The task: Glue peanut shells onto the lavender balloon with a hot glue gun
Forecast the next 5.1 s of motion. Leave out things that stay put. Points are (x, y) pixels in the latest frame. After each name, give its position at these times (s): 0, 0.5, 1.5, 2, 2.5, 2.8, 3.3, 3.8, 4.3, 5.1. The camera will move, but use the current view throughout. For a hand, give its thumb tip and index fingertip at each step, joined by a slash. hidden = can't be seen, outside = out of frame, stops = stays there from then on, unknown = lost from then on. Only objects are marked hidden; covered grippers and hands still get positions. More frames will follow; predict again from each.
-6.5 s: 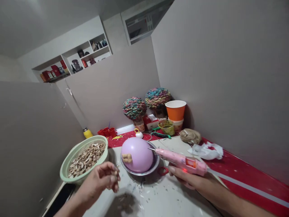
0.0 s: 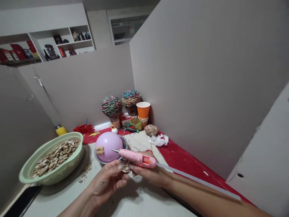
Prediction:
pink hot glue gun: (137, 158) (143, 140) (150, 156) (148, 155) (146, 154) (142, 158) (142, 167) (137, 158) (136, 155) (136, 159)
peanut shell: (126, 169) (123, 181) (122, 178) (119, 176) (117, 173) (117, 170) (111, 163) (126, 162) (127, 161) hidden
left hand: (124, 166)/(124, 165) (125, 181)/(124, 175) (123, 179)/(124, 175) (123, 180)/(122, 175) (120, 172)/(119, 170) (117, 169)/(117, 167) (111, 162)/(111, 158) (127, 165)/(121, 159) (130, 162)/(123, 156) (131, 158)/(122, 152)
right hand: (128, 166)/(128, 168) (135, 143)/(137, 148) (135, 158)/(141, 166) unknown

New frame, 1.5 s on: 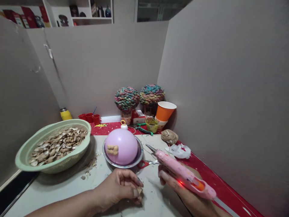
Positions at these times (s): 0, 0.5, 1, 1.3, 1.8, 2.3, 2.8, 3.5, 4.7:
pink hot glue gun: (184, 174) (180, 171) (176, 168) (171, 174) (174, 188) (170, 175) (166, 169) (166, 176) (189, 168)
peanut shell: (140, 192) (133, 186) (132, 183) (135, 181) (131, 172) (151, 175) (152, 174) hidden (147, 159)
left hand: (144, 197)/(140, 187) (141, 196)/(136, 184) (138, 184)/(132, 177) (137, 182)/(134, 175) (131, 172)/(129, 164) (152, 181)/(141, 167) (156, 177)/(142, 164) (159, 172)/(143, 158) (150, 158)/(137, 152)

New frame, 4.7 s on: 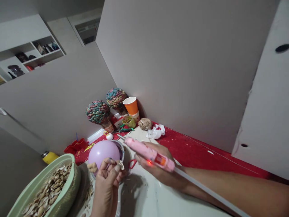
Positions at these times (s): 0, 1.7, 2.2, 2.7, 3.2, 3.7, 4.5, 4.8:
pink hot glue gun: (149, 154) (142, 150) (139, 162) (139, 161) (138, 162) (143, 158) (132, 141) (136, 164)
peanut shell: (121, 165) (131, 160) (128, 168) (129, 170) (128, 171) (109, 162) (115, 170) (106, 169)
right hand: (132, 156)/(136, 164) (130, 160)/(138, 166) (129, 170)/(134, 172) (130, 169)/(132, 171) (129, 169)/(134, 172) (130, 166)/(127, 165) (122, 151)/(130, 160) (124, 174)/(132, 175)

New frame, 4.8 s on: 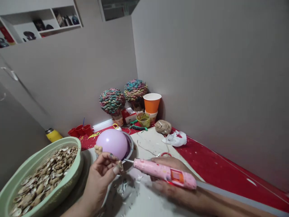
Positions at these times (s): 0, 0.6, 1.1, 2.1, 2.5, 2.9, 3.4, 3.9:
pink hot glue gun: (164, 173) (162, 182) (161, 183) (160, 180) (160, 180) (159, 180) (159, 182) (158, 182)
left hand: (119, 166)/(115, 160) (119, 165)/(113, 158) (120, 166)/(114, 159) (119, 171)/(113, 161) (118, 168)/(111, 158) stops
right hand: (148, 182)/(155, 184) (152, 192)/(161, 191) (150, 191)/(163, 190) (151, 188)/(165, 186) (152, 187)/(165, 187) (152, 189)/(165, 188) (149, 189)/(160, 187) (149, 190)/(152, 189)

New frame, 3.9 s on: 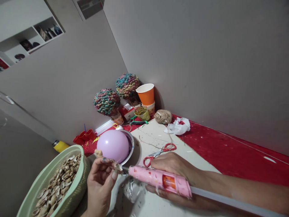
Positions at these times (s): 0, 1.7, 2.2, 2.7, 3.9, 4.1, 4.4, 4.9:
pink hot glue gun: (159, 180) (158, 158) (160, 144) (160, 149) (156, 143) (156, 142) (158, 142) (155, 145)
peanut shell: (118, 168) hidden (141, 188) hidden hidden hidden hidden hidden
right hand: (150, 190)/(155, 187) (152, 162)/(158, 162) (156, 145)/(160, 149) (157, 152)/(162, 152) (157, 142)/(158, 146) (158, 140)/(161, 144) (159, 143)/(162, 145) (156, 143)/(157, 146)

